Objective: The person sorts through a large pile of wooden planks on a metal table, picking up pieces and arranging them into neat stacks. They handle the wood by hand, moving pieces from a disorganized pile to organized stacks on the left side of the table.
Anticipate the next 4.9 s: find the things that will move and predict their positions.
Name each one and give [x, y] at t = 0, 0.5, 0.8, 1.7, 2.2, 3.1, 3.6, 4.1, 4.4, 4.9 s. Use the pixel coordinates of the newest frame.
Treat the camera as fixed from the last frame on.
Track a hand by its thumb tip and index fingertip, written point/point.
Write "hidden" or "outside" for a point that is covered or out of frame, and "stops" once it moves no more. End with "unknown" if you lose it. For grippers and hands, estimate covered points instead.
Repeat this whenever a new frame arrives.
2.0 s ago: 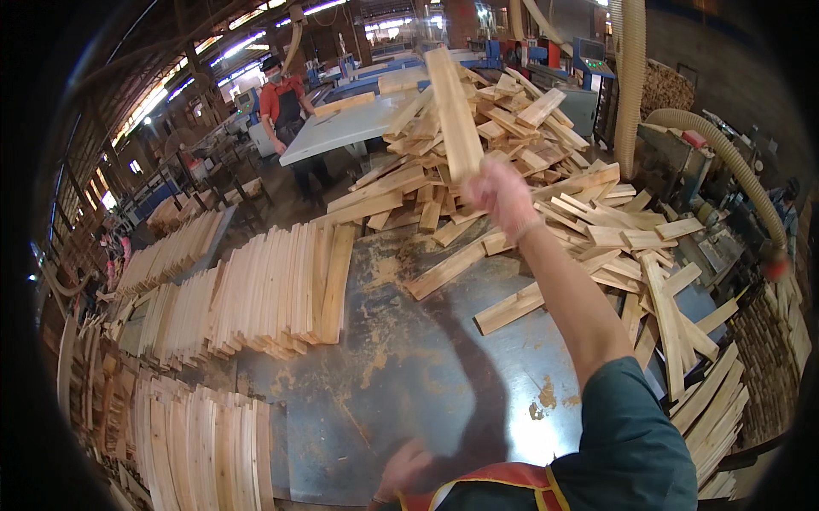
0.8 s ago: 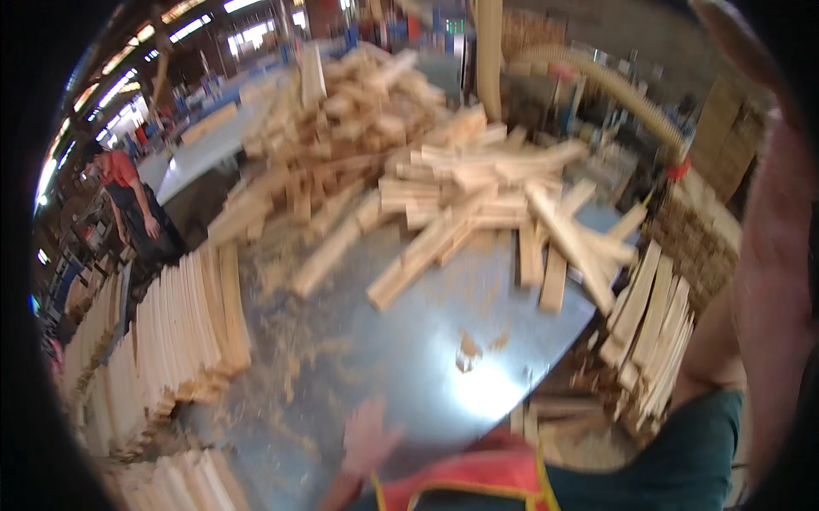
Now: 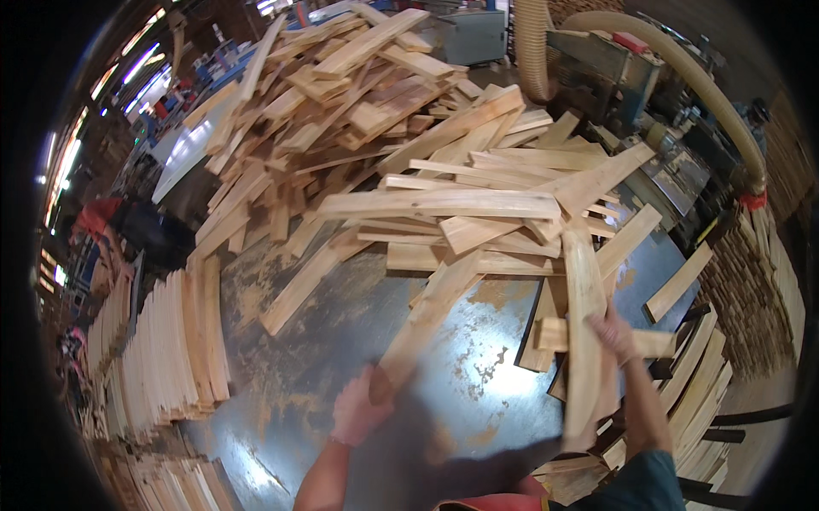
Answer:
long wooden plank: [429, 313] [313, 430] [318, 463] [242, 487] outside hidden hidden hidden hidden hidden
bunch of pale planks: [584, 332] [370, 418] [357, 433] [366, 425] [240, 478] hidden hidden hidden hidden hidden
pale wooden plank: hidden hidden hidden hidden hidden [499, 281] [394, 395] [265, 475] [237, 492] hidden
yellowish wooden plank: hidden hidden hidden hidden hidden hidden hidden [401, 367] [401, 367] [426, 348]
left hand: [391, 405]/[370, 369] [321, 495]/[320, 474] outside/[311, 506] outside outside/[266, 508] [283, 482]/[258, 464] [324, 497]/[308, 477] outside/[271, 509] outside [345, 366]/[326, 339]
right hand: [588, 317]/[602, 300] [407, 394]/[439, 378] [386, 396]/[398, 384] [436, 430]/[437, 397] [282, 491]/[271, 481] [509, 324]/[499, 332] [378, 437]/[376, 418] [343, 490]/[345, 477] [373, 463]/[374, 457] [452, 353]/[438, 350]

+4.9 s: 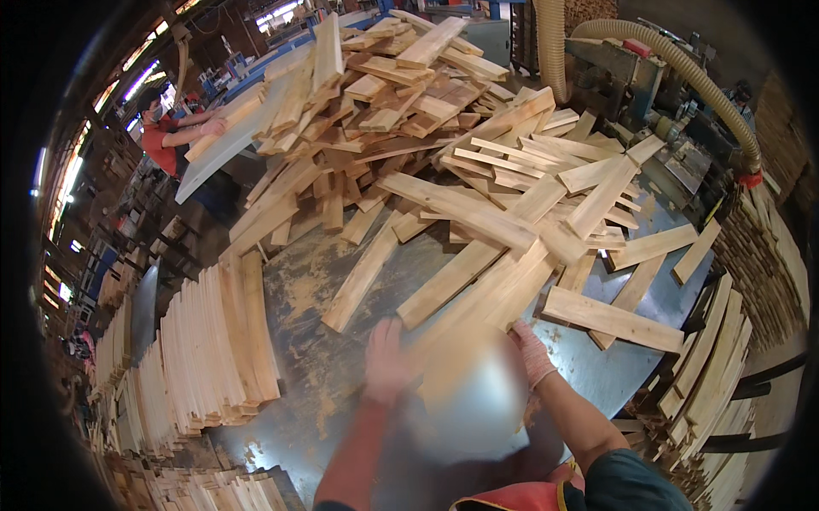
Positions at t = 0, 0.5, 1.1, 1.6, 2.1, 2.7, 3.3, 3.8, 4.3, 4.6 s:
long wooden plank: [467, 313] [443, 342] [338, 471] [336, 472] [328, 474] outside hidden hidden hidden hidden
yellowish wooden plank: [502, 313] [472, 382] [341, 451] [359, 455] [254, 230] hidden hidden hidden hidden hidden
long wooden plank: hidden hidden [355, 464] [355, 464] [355, 464] [429, 382] [445, 363] stops
pale wooden plank: hidden hidden hidden [552, 219] [552, 219] [552, 219] [411, 384] [382, 406] [347, 481] [310, 498]
left hand: [417, 347]/[395, 322] [437, 415]/[437, 407] outside/[367, 500] outside/[382, 506] [369, 510]/outside outside [421, 490]/[390, 471] [429, 462]/[389, 440] [394, 492]/[377, 487] outside
right hand: [516, 322]/[501, 322] [466, 400]/[453, 390] [375, 490]/[379, 463] [400, 493]/[398, 485] [343, 287]/[325, 274] [438, 404]/[418, 379] [435, 370]/[446, 334] [498, 305]/[504, 272] outside/[411, 497] [475, 425]/[484, 398]

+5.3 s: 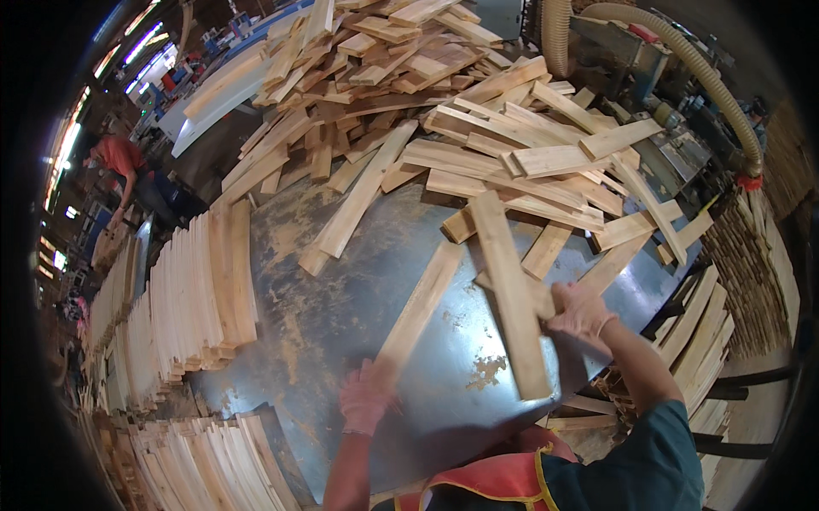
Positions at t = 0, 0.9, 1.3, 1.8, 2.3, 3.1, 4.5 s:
long wooden plank: [416, 313] [346, 414] [276, 456] hidden hidden hidden hidden
bunch of pale planks: [509, 294] [257, 497] [267, 477] hidden hidden hidden hidden
pale wooden plank: hidden [548, 341] [548, 341] [608, 258] [471, 339] [340, 444] [328, 410]
bunch of yellowish planks: hidden hidden [550, 244] [550, 244] [545, 246] [412, 360] [419, 379]
left hand: [398, 392]/[375, 366] [358, 489]/[334, 469] [309, 490]/[287, 483] [394, 440]/[369, 413] [459, 377]/[454, 364] [368, 444]/[357, 439] [381, 441]/[351, 414]
right hand: [552, 326]/[557, 296] [344, 440]/[349, 429] [336, 449]/[334, 428] [591, 282]/[595, 282] [532, 214]/[527, 221] [427, 369]/[436, 369] [398, 382]/[407, 377]

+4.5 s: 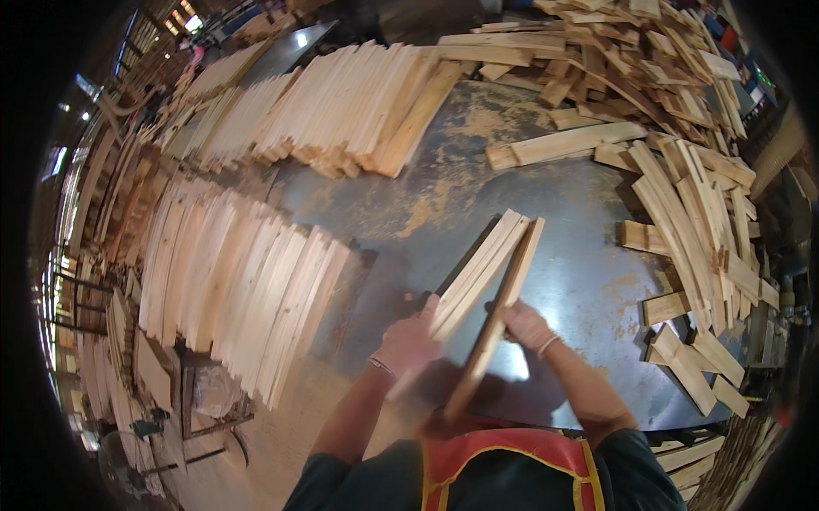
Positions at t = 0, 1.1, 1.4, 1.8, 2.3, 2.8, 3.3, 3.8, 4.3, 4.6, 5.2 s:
pale wooden plank: [685, 368] [661, 370] [580, 366] [505, 292] [501, 297] [503, 306] [413, 340] [413, 316] [350, 301] [357, 306] hidden
pale wooden plank: [719, 358] [719, 358] [718, 360] [667, 367] [545, 385] [548, 381] [490, 286] [433, 292] [356, 302] [368, 309] hidden
pale wooden plank: [729, 396] [729, 396] [729, 396] [729, 396] [729, 394] [672, 393] [531, 347] [443, 317] [367, 307] [378, 313] hidden
pair of wooden planks: hidden hidden hidden hidden hidden [678, 320] [678, 320] [678, 320] [672, 344] [660, 335] [534, 342]
left hand: [437, 346]/[428, 303] [489, 354]/[494, 305] [544, 387]/[572, 345] [469, 336]/[464, 297] [467, 340]/[459, 288] [474, 333]/[472, 289] [417, 363]/[421, 346] [436, 343]/[400, 300] [340, 357]/[316, 319] [439, 354]/[425, 308] [485, 394]/[477, 363]
right hand: [495, 310]/[499, 310] [625, 366]/[633, 344] [698, 359]/[716, 349] [676, 371]/[680, 356] [707, 392]/[716, 379] [616, 402]/[626, 368] [518, 352]/[531, 315] [425, 320]/[432, 309] [709, 326]/[717, 336] [685, 308]/[709, 323] [501, 347]/[504, 339]

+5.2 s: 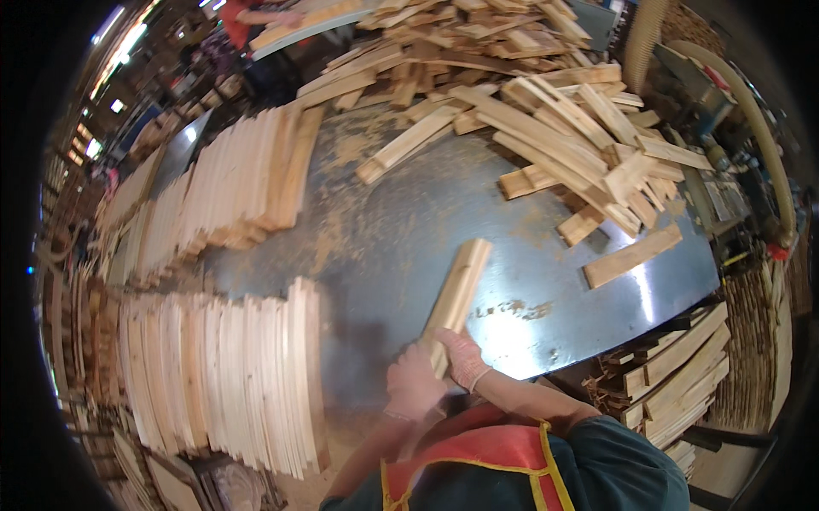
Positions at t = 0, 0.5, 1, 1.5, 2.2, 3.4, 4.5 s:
pair of wooden planks: [452, 307] [316, 349] [349, 333] [349, 333] hidden hidden hidden
tan wooden plank: [632, 257] [637, 254] [574, 287] [512, 317] [362, 364] [323, 350] hidden
pale wooden plank: [630, 175] [630, 175] [630, 175] [614, 214] [381, 356] [343, 351] hidden
long wooden plank: hidden hidden hidden [553, 189] [553, 189] [481, 266] [348, 348]
long wooden plank: hidden hidden hidden hidden hidden [536, 137] [430, 193]
left hand: [444, 376]/[423, 352] [329, 400]/[293, 380] [491, 361]/[475, 314] [472, 380]/[458, 355] [412, 438]/[398, 417] [476, 332]/[478, 329] [388, 410]/[366, 388]
right hand: [437, 329]/[443, 322] [581, 298]/[582, 271] [555, 270]/[554, 242] [607, 243]/[601, 244] [383, 386]/[402, 363] [569, 186]/[570, 152] [483, 295]/[493, 258]

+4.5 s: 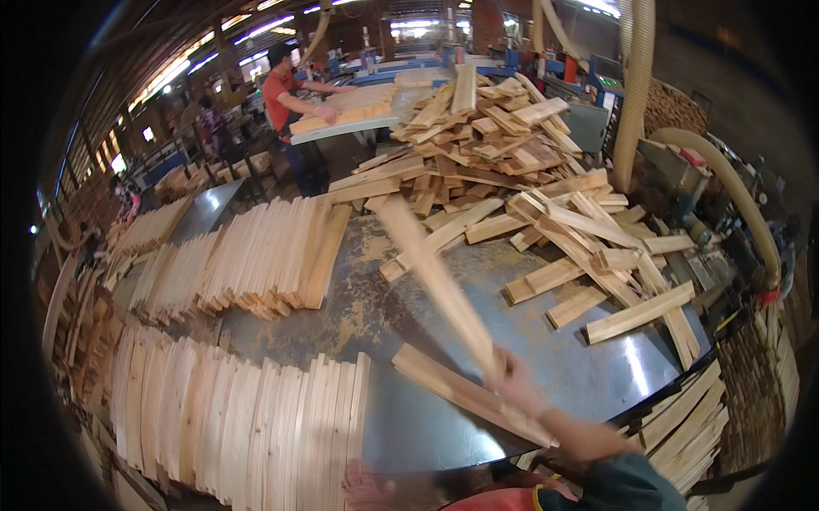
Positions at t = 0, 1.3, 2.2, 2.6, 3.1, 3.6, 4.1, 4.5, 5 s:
long wooden plank: [442, 294] [446, 383] hidden hidden hidden hidden hidden hidden hidden
tan wooden plank: [467, 393] [431, 381] hidden hidden hidden hidden hidden hidden hidden
thick bundle of planks: hidden hidden [365, 441] [389, 438] [370, 370] [394, 424] [373, 446] [355, 456] [325, 466]
pale wooden plank: hidden hidden hidden hidden hidden hidden [305, 446] [302, 466] [243, 468]
left hand: [389, 482]/[370, 460] [464, 420]/[449, 410] outside/[330, 510] [343, 463]/[342, 465] [370, 402]/[328, 392] [336, 441]/[314, 419] [316, 500]/[305, 487] outside outside/[253, 507]
right hand: [483, 376]/[492, 348] [484, 432]/[483, 398] [404, 424]/[410, 406] [403, 411]/[405, 395] [399, 366]/[402, 338] [436, 420]/[432, 391] [409, 433]/[408, 421] [387, 458]/[388, 436] [279, 418]/[295, 421]

